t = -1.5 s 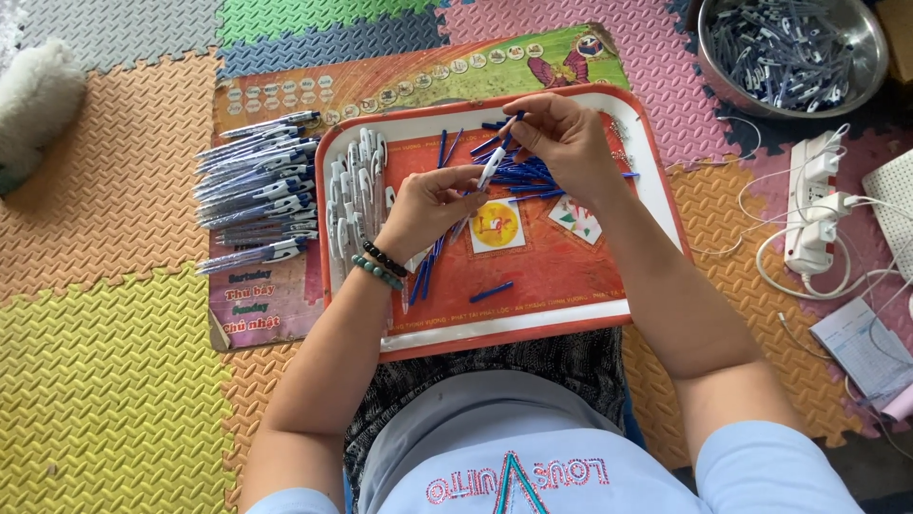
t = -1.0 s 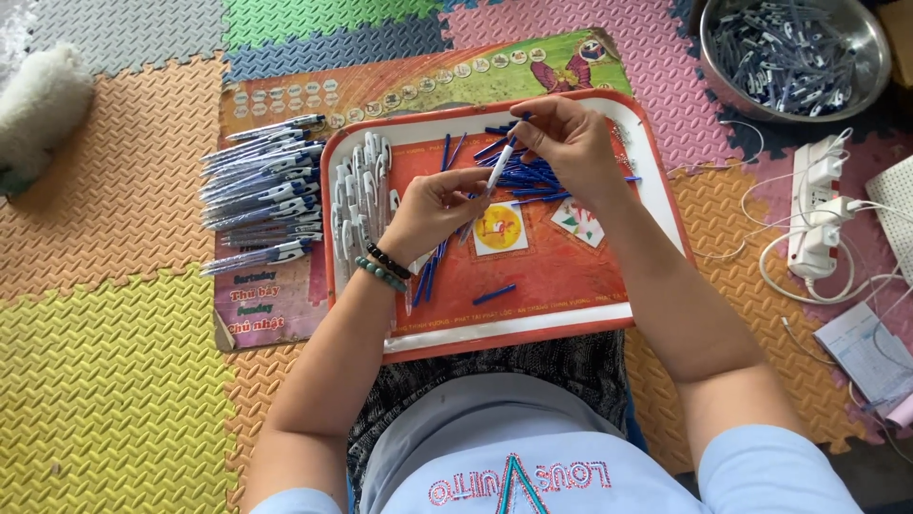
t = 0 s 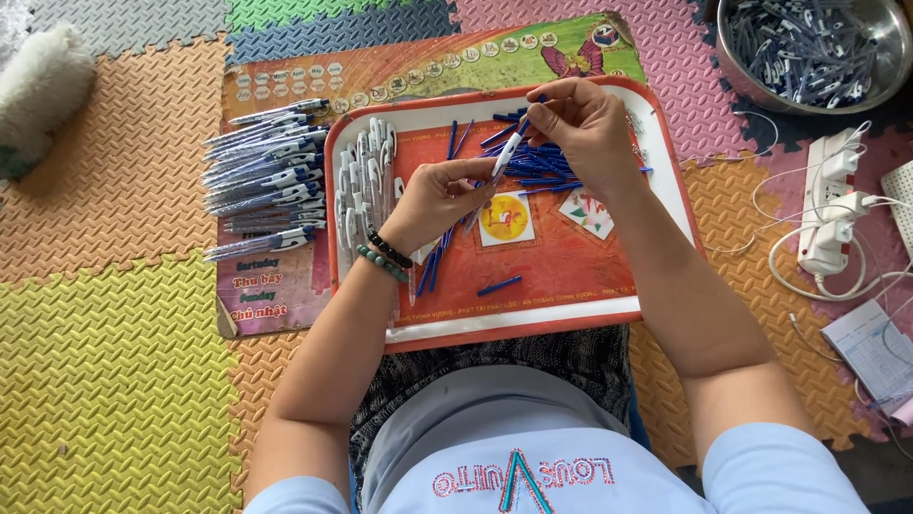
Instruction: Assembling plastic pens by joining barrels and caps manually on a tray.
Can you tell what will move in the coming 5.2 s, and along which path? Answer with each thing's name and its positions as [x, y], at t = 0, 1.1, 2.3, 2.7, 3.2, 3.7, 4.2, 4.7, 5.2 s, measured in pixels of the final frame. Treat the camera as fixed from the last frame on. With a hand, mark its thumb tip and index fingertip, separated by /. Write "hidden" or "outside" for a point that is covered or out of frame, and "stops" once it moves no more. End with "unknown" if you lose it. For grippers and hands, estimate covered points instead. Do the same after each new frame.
clear pen barrel with white clip: [495, 173] [493, 170] [260, 139] [257, 139] hidden hidden hidden hidden hidden
clear pen barrel with white clip: hidden hidden [422, 207] [422, 207] [422, 207] [422, 199] [439, 177] [490, 196] [483, 191]
left hand: [494, 190]/[503, 164] [490, 187]/[499, 161] [261, 162]/[272, 144] [258, 178]/[266, 158] [392, 164]/[393, 158] [388, 173]/[404, 190] [445, 159]/[442, 174] [494, 187]/[500, 172] [486, 181]/[489, 158]
right hand: [528, 110]/[529, 99] [528, 111]/[514, 114] [516, 127]/[511, 120] [516, 145]/[515, 141] [630, 140]/[650, 134] [592, 146]/[610, 143] [558, 127]/[560, 118] [507, 132]/[513, 124] [499, 141]/[500, 138]

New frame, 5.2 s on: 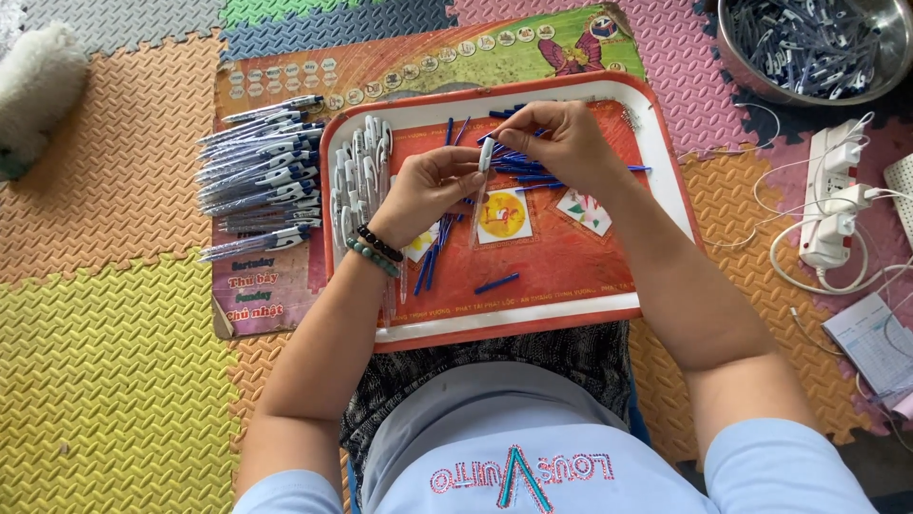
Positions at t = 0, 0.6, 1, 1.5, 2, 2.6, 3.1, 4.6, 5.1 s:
clear pen barrel with white clip: [479, 187] [472, 187] [472, 191] [474, 201] [475, 202] [485, 210] [484, 211] [478, 197] [482, 202]
thin blue ink refill: hidden [518, 191] [527, 165] [541, 125] [536, 126] [539, 107] [532, 112] [477, 202] hidden
short blue pen plunger: hidden hidden [576, 198] [576, 198] [576, 198] [576, 198] [576, 198] [573, 196] [516, 145]
left hand: [483, 177]/[486, 153] [479, 169]/[480, 148] [478, 171]/[479, 151] [482, 183]/[486, 171] [482, 182]/[488, 160] [493, 197]/[505, 173] [494, 196]/[506, 173] [485, 182]/[490, 152] [489, 187]/[494, 162]
right hand: [495, 136]/[497, 133] [531, 189]/[532, 184] [524, 152]/[524, 152] [541, 104]/[545, 58] [534, 108]/[537, 75] [555, 79]/[567, 50] [542, 86]/[554, 60] [567, 205]/[567, 196] [495, 167]/[503, 148]

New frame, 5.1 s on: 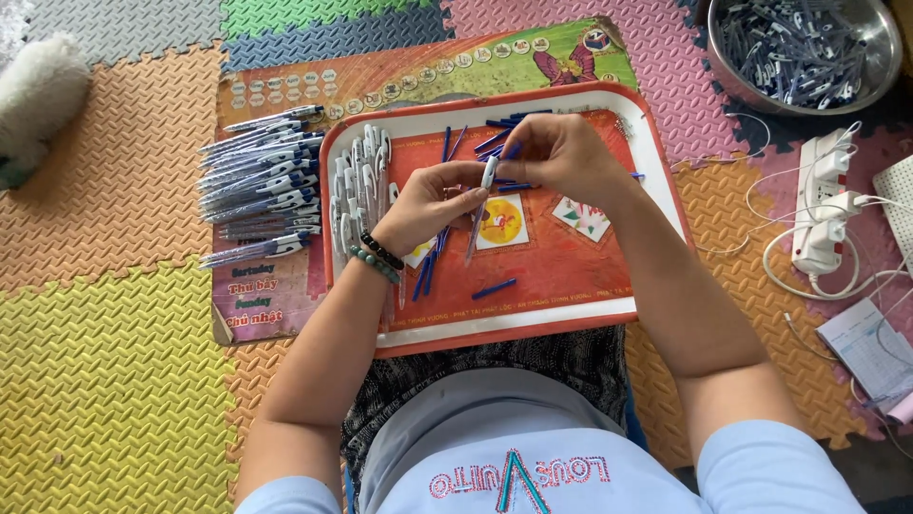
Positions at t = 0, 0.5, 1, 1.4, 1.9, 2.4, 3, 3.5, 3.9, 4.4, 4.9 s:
clear pen barrel with white clip: [479, 207] [481, 211] [481, 210] [482, 211] [482, 210] [477, 208] [463, 199] [250, 180] hidden hidden hidden
short blue pen plunger: [512, 151] [515, 127] [506, 138] [505, 148] [504, 155] [500, 154] hidden hidden hidden hidden hidden
left hand: [486, 193]/[491, 169] [488, 199]/[499, 176] [486, 197]/[498, 172] [489, 201]/[501, 173] [490, 198]/[497, 169] [482, 193]/[491, 168] [469, 184]/[480, 158] [270, 202]/[277, 190] [293, 199]/[288, 181] [424, 208]/[426, 202] [423, 225]/[401, 231]
right hand: [492, 172]/[499, 154] [512, 125]/[515, 101] [505, 131]/[505, 119] [508, 135]/[500, 124] [501, 140]/[502, 136] [500, 145]/[498, 156] [504, 138]/[497, 135] [553, 139]/[561, 134] [563, 159]/[559, 154] [560, 151]/[563, 146] [544, 142]/[536, 133]

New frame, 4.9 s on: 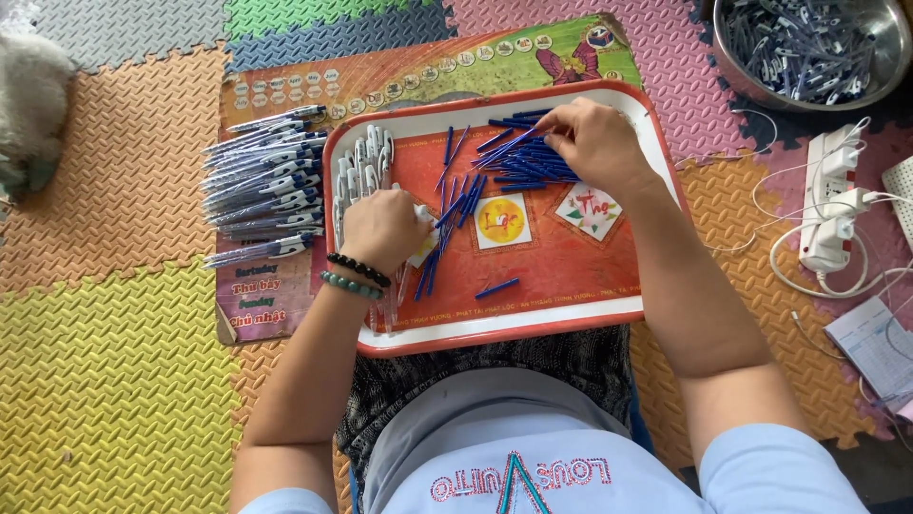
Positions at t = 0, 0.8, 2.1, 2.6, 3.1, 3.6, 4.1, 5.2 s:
clear pen barrel with white clip: [409, 254] [477, 210] [451, 203] [457, 216] [460, 218] [472, 219] [468, 207] [465, 214]
thin blue ink refill: hidden hidden [496, 139] [499, 147] [502, 144] [490, 121] [469, 206] hidden
left hand: [426, 223]/[404, 230] [485, 186]/[489, 164] [461, 172]/[466, 150] [472, 188]/[486, 171] [473, 189]/[488, 165] [472, 191]/[485, 168] [467, 184]/[482, 155] [473, 184]/[484, 168]
right hand: [548, 139]/[540, 130] [491, 148]/[496, 137] [496, 150]/[498, 146] [493, 141]/[491, 149] [488, 141]/[487, 153] [502, 131]/[502, 76] [510, 124]/[502, 90] [501, 158]/[502, 154]

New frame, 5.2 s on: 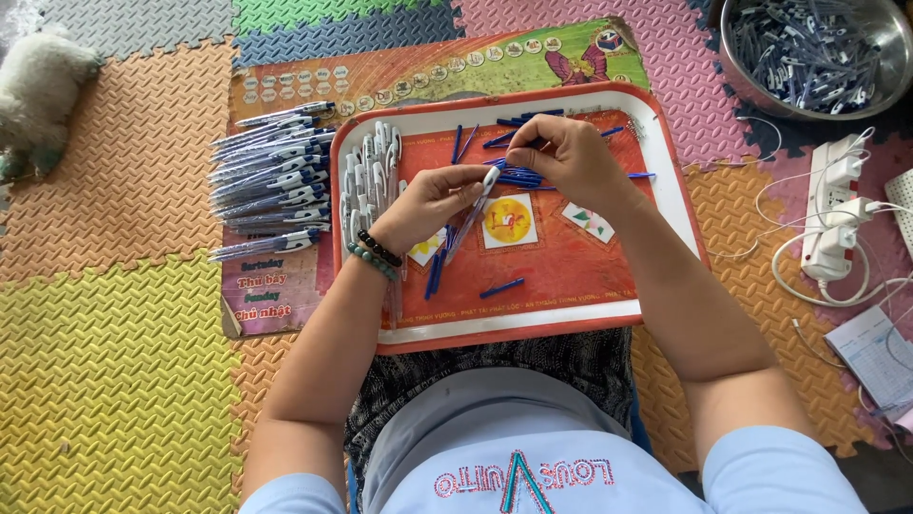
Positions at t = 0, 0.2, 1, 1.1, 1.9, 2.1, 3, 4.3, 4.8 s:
clear pen barrel with white clip: [472, 213] [474, 218] [482, 220] [482, 220] [475, 214] [474, 214] [473, 214] [470, 206] [336, 149]
short blue pen plunger: [502, 161] [510, 154] [510, 156] [509, 156] [500, 159] [498, 160] [500, 159] [490, 147] hidden
left hand: [481, 183]/[492, 167] [485, 191]/[497, 175] [486, 193]/[499, 172] [487, 194]/[500, 172] [481, 184]/[493, 169] [480, 185]/[492, 170] [480, 186]/[492, 171] [471, 178]/[483, 156] [367, 168]/[377, 143]
right hand: [509, 157]/[511, 154] [502, 164]/[505, 152] [511, 133]/[513, 142] [511, 135]/[513, 145] [504, 151]/[503, 159] [500, 156]/[501, 157] [503, 150]/[500, 154] [499, 149]/[495, 145] [528, 125]/[527, 118]

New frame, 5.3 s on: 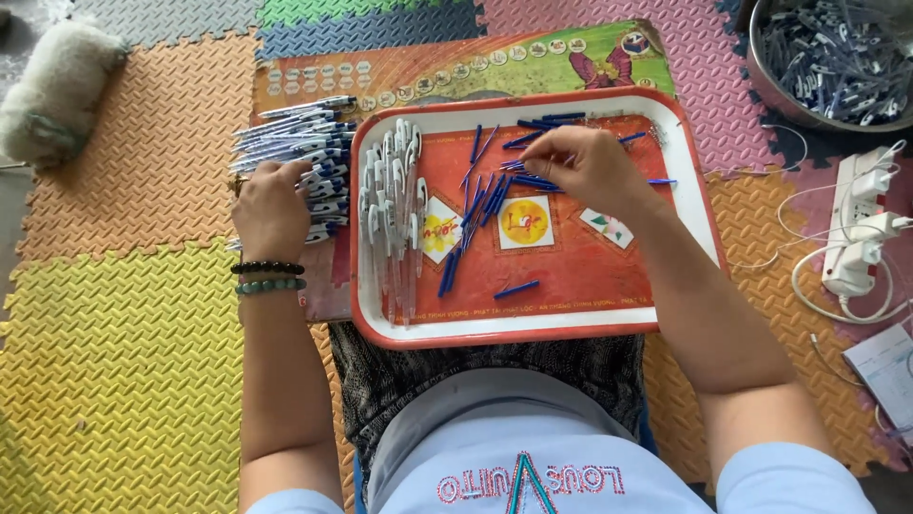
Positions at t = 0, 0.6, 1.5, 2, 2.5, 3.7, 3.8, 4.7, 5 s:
clear pen barrel with white clip: [419, 226] [419, 226] hidden hidden [422, 197] [487, 183] [479, 179] [487, 195] [494, 191]
thin blue ink refill: hidden hidden hidden hidden hidden hidden hidden [545, 161] [592, 102]
left hand: [304, 191]/[309, 170] [405, 187]/[409, 181] [425, 206]/[407, 195] [418, 203]/[417, 190] [433, 166]/[424, 165] [492, 156]/[502, 146] [481, 157]/[495, 141] [497, 177]/[505, 148] [501, 179]/[515, 154]
right hand: [523, 163]/[522, 157] [466, 227]/[461, 229] [579, 139]/[581, 136] [571, 133]/[571, 124] [570, 128]/[570, 111] [513, 142]/[509, 134] [519, 139]/[514, 131] [547, 173]/[542, 158] [601, 75]/[611, 50]

